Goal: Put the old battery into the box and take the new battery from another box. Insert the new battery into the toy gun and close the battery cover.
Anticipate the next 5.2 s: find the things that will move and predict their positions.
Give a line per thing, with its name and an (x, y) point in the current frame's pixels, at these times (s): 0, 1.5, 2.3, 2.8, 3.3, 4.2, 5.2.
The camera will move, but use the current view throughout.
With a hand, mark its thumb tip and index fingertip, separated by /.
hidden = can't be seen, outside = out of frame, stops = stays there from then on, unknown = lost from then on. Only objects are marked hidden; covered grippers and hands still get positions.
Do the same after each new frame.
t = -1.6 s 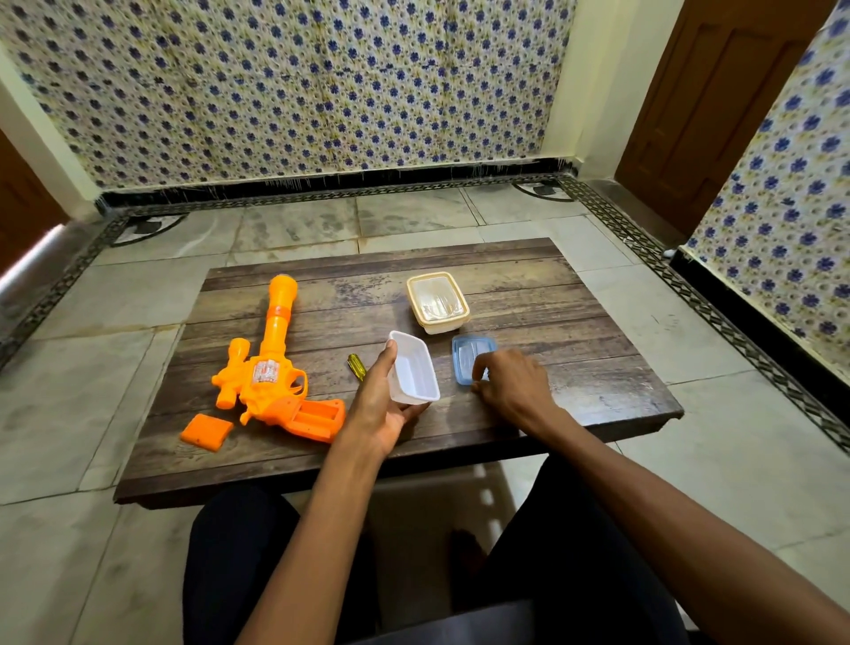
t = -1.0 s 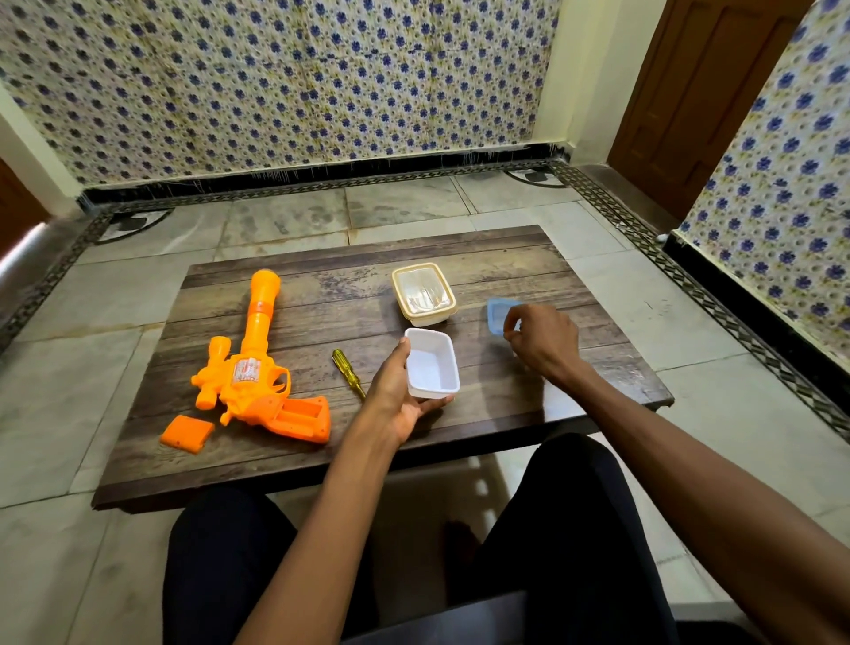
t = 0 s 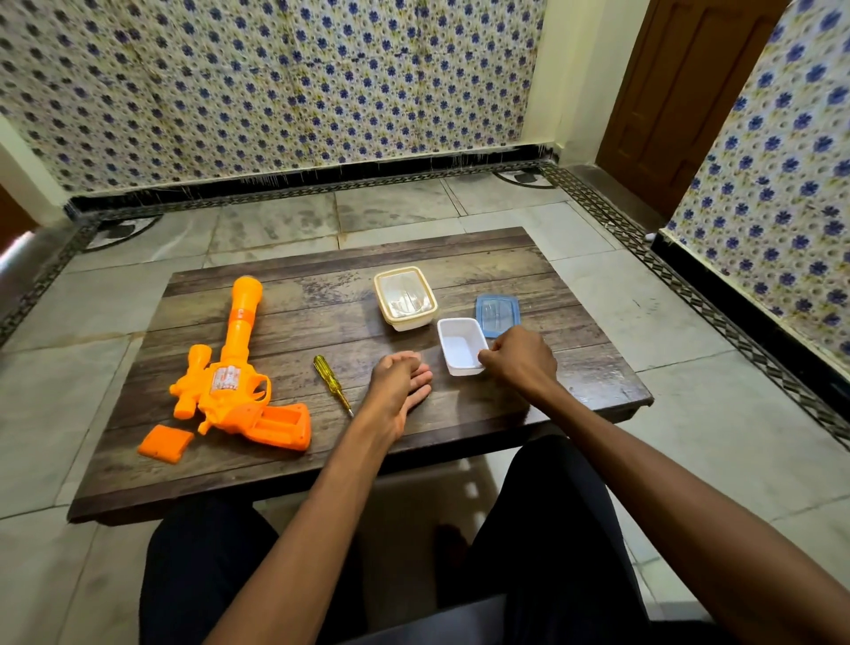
orange toy gun: (231, 379) (224, 375) (245, 367) stops
AA battery: hidden hidden (340, 377) (335, 370) (323, 375) (290, 394) (300, 401)
left hand: (418, 358)/(420, 358) (235, 404)/(241, 402) (269, 386)/(273, 380) stops
right hand: (486, 358)/(496, 368) (274, 436)/(293, 395) (334, 371)/(317, 372) (331, 364)/(312, 363) (323, 364)/(311, 362) (292, 398)/(279, 390) (294, 350)/(303, 386)

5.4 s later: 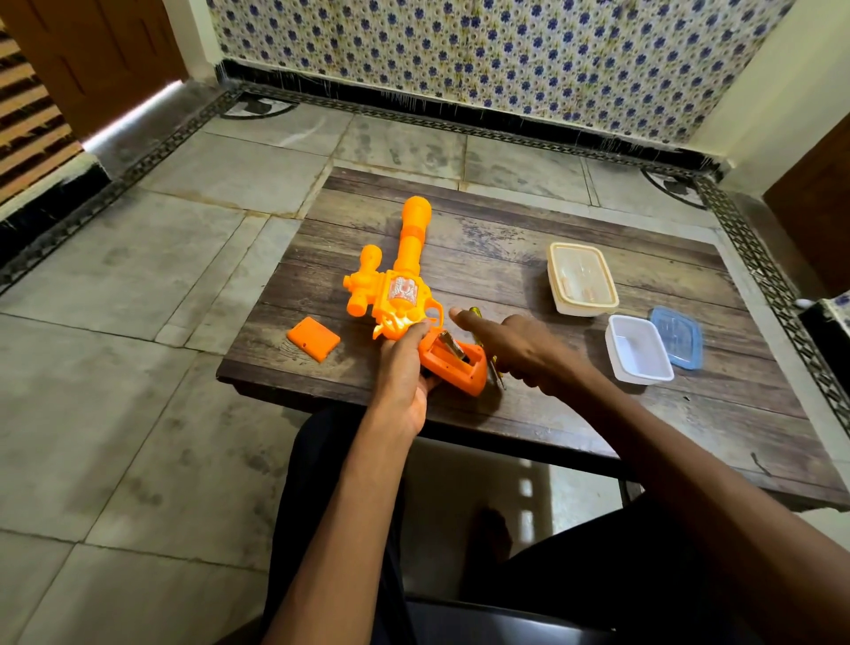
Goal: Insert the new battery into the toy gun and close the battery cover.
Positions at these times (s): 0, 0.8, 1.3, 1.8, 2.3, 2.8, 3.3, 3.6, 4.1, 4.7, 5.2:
AA battery: (454, 348) (458, 350) (454, 349) (450, 348) (449, 351) (441, 347) hidden hidden hidden (439, 348) (432, 348)
AA battery: hidden hidden hidden (521, 335) (496, 310) (484, 334) (449, 341) (438, 351) (439, 346) stops
AA battery: hidden hidden hidden hidden hidden hidden hidden hidden hidden (459, 343) (447, 358)
left hand: (429, 323)/(426, 315) (424, 320)/(423, 313) (422, 320)/(424, 312) stops
right hand: (455, 308)/(483, 356) (434, 327)/(469, 358) (435, 336)/(467, 356) (493, 329)/(477, 320) (491, 313)/(472, 320) (452, 346)/(457, 340) (426, 353)/(425, 340) (451, 351)/(434, 342) (423, 338)/(443, 311) (466, 340)/(462, 326) (473, 356)/(444, 347)

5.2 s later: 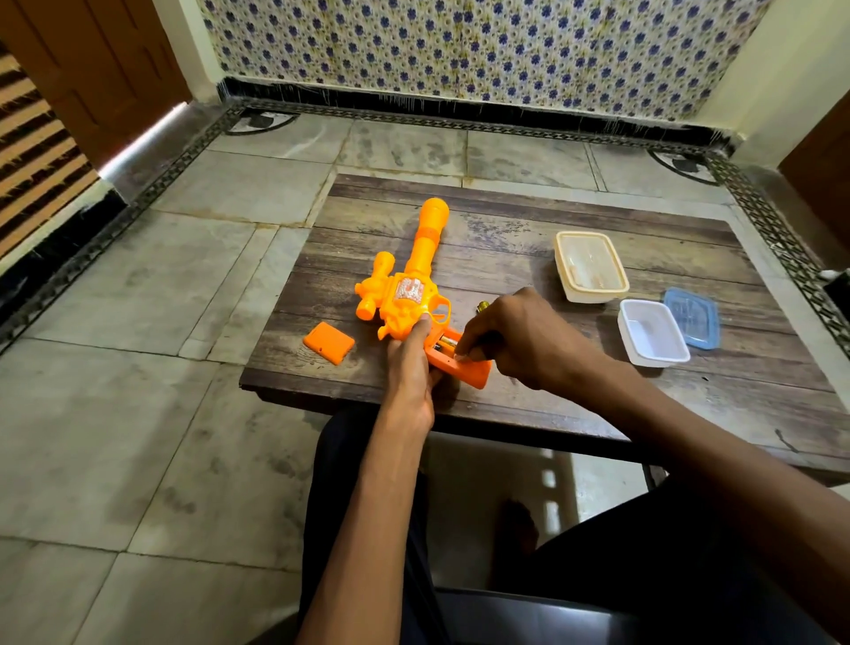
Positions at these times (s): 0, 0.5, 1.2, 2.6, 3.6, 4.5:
orange battery cover: (329, 342) (329, 342) (329, 342) (329, 342) hidden (437, 353)
AA battery: (445, 344) (448, 344) (452, 344) (453, 340) (463, 335) (459, 343)
AA battery: (449, 339) (452, 340) (455, 340) (456, 336) (467, 331) (462, 339)
left hand: (428, 317)/(432, 314) (422, 317)/(422, 314) (425, 319)/(426, 318) (417, 315)/(428, 310) (360, 316)/(332, 303) (460, 363)/(419, 325)
right hand: (485, 349)/(456, 342) (466, 363)/(468, 325) (464, 358)/(470, 355) (464, 343)/(465, 345) (482, 337)/(474, 339) (473, 346)/(468, 342)

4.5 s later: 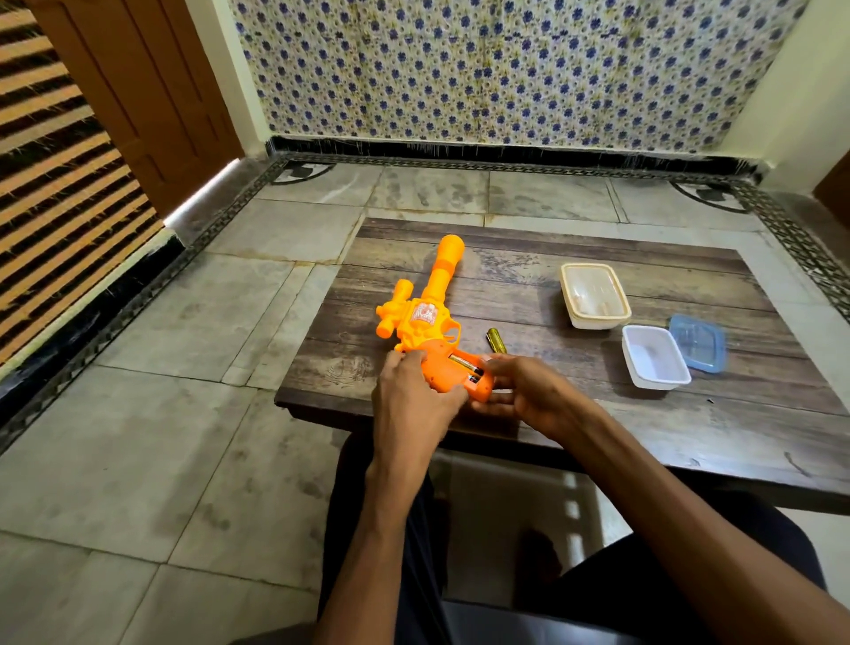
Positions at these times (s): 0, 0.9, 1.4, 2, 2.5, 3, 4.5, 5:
orange battery cover: (442, 371) (454, 381) (455, 384) (461, 380) (460, 371) (468, 373) (485, 383) (487, 382)
left hand: (463, 380)/(428, 347) (467, 384)/(444, 364) (463, 388)/(443, 371) (466, 387)/(454, 360) (461, 368)/(452, 352) (471, 369)/(454, 350) (479, 373)/(468, 365) (481, 375)/(468, 363)
right hand: (478, 366)/(474, 364) (471, 373)/(466, 369) (472, 374)/(468, 368) (470, 378)/(465, 370) (475, 367)/(468, 367) (480, 367)/(477, 373) (721, 400)/(715, 403) (720, 400)/(715, 409)

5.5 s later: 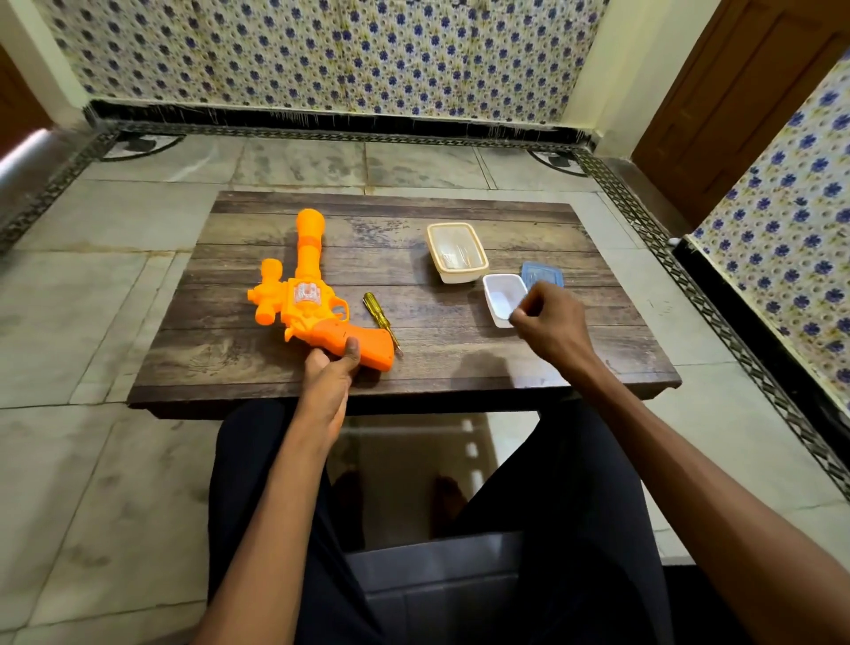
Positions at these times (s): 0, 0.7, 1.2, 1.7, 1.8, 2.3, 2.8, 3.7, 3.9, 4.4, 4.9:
orange toy gun: (309, 294) (307, 292) (305, 292) (304, 283) (304, 281) (310, 280) stops
left hand: (359, 339)/(348, 331) (358, 334)/(345, 332) (335, 341)/(343, 336) (341, 330)/(344, 326) (340, 328)/(342, 324) (349, 327)/(345, 325) (351, 326)/(349, 322) (358, 325)/(354, 322) (357, 315)/(348, 319) (357, 328)/(353, 327) (351, 325)/(348, 325)
right hand: (520, 313)/(523, 314) (374, 320)/(367, 322) (372, 337)/(363, 332) (358, 336)/(354, 332) (359, 334)/(355, 329) (363, 336)/(360, 331) (369, 336)/(375, 314) (369, 337)/(375, 321) (368, 335)/(369, 319) (370, 345)/(373, 339) (375, 350)/(365, 330)

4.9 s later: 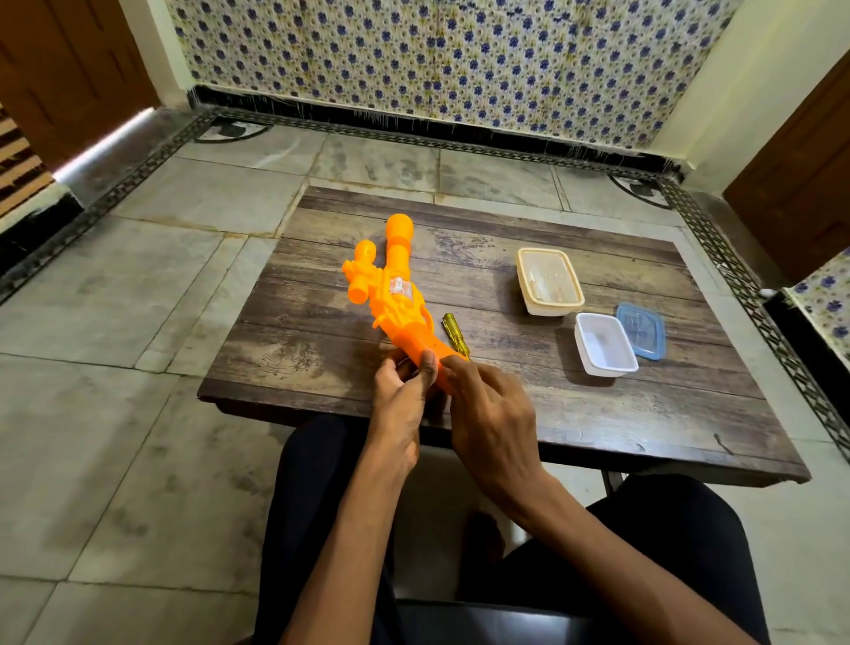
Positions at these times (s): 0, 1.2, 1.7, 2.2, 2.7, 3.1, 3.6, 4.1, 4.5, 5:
yellow screwdriver: (456, 336) (456, 336) (456, 336) (456, 336) (459, 345) (476, 309) (462, 311) stops
left hand: (434, 350)/(428, 347) (423, 338)/(410, 335) (422, 340)/(416, 338) (421, 346)/(414, 345) (420, 349)/(409, 346) (417, 349)/(408, 343) (423, 343)/(417, 336) stops
right hand: (461, 384)/(453, 360) (461, 376)/(457, 351) (447, 388)/(452, 348) (457, 390)/(444, 360) (458, 328)/(475, 328) (471, 302)/(476, 275) (470, 310)/(483, 258) stops

